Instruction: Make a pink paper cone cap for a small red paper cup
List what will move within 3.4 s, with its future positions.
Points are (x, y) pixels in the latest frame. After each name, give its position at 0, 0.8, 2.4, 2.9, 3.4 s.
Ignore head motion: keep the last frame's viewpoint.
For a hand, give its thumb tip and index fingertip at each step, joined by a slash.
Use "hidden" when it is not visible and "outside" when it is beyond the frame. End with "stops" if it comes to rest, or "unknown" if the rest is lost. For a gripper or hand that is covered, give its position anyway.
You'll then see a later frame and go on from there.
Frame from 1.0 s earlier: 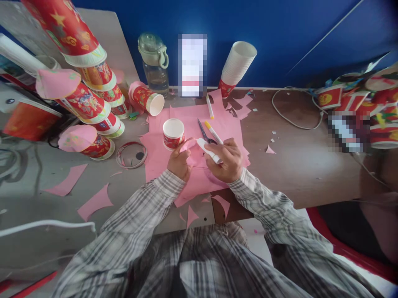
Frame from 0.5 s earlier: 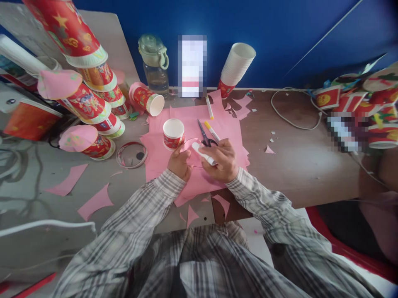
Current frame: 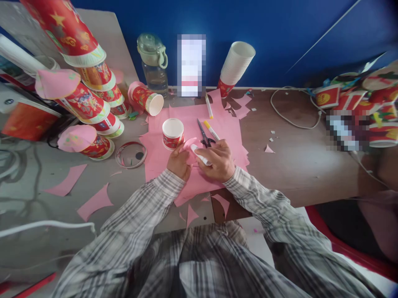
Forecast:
white glue stick: (200, 154) (210, 138) (202, 150) (202, 150) (208, 139)
right hand: (198, 153)/(193, 151) (203, 146)/(205, 130) (200, 150)/(194, 148) (199, 150)/(194, 147) (199, 148)/(202, 133)

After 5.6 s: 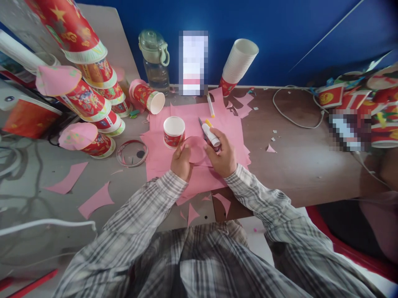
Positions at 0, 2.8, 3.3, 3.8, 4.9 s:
white glue stick: (211, 135) (207, 151) (222, 130) (226, 126) (221, 125)
right hand: (203, 144)/(206, 129) (202, 150)/(198, 145) (225, 131)/(219, 127) (231, 127)/(225, 123) (220, 136)/(217, 129)

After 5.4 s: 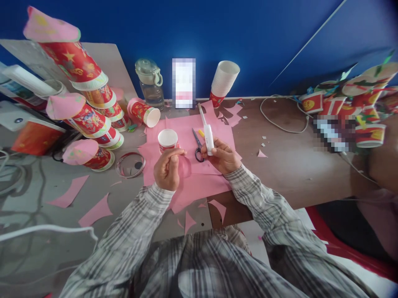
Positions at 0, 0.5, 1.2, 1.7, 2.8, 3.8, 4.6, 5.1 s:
white glue stick: (209, 139) (209, 138) (199, 146) (205, 123) (183, 127) (184, 129) (187, 126) (189, 123)
left hand: (175, 158)/(184, 151) (141, 158)/(152, 134) (175, 149)/(163, 132) unknown
right hand: (207, 149)/(206, 141) (207, 148)/(204, 141) (206, 145)/(200, 138) (201, 126)/(201, 121) (179, 124)/(179, 125) (168, 126)/(177, 127) (175, 121)/(180, 126) (177, 116)/(184, 124)

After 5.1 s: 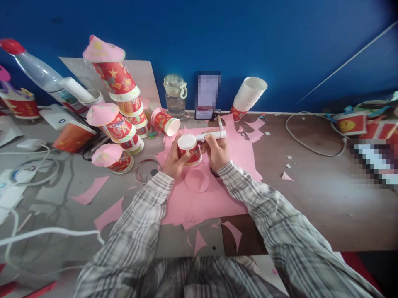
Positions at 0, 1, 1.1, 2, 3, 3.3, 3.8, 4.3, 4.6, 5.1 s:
white glue stick: (211, 136) (210, 139) (207, 143) (204, 145) (207, 140) (205, 143) (207, 142) (210, 137) (205, 145) (209, 139)
right hand: (201, 130)/(205, 136) (196, 135)/(201, 139) (193, 138)/(199, 141) (193, 141)/(198, 142) (194, 138)/(199, 139) (194, 140)/(197, 140) (194, 139)/(201, 140) (199, 133)/(203, 137) (192, 141)/(198, 141) (197, 136)/(200, 139)

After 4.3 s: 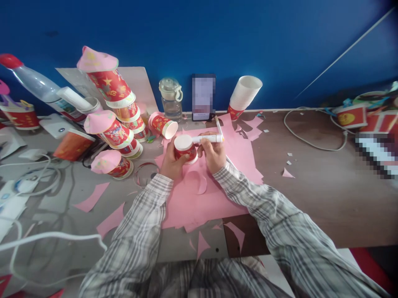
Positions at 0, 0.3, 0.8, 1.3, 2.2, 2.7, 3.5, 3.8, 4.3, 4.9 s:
white glue stick: (208, 139) (203, 147) (206, 141) (203, 146) (206, 140) (206, 142) (207, 141) (205, 144) (207, 140) (207, 141)
right hand: (195, 135)/(200, 139) (189, 144)/(196, 143) (193, 138)/(198, 141) (192, 142)/(197, 143) (196, 138)/(200, 140) stops

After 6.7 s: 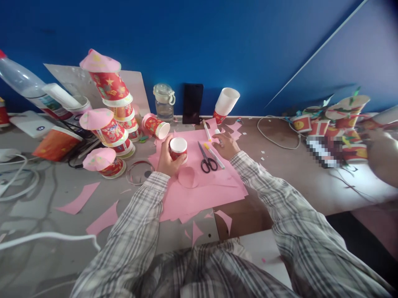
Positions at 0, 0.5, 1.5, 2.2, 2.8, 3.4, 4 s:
left hand: (185, 155)/(173, 135) (180, 154)/(168, 135) (162, 149)/(166, 137) (165, 147)/(163, 136) (163, 147)/(163, 138) (181, 156)/(170, 137) (189, 158)/(171, 137)
right hand: (212, 142)/(210, 138) (215, 140)/(212, 137) (214, 143)/(214, 140) (215, 149)/(214, 146) (217, 139)/(216, 136) stops

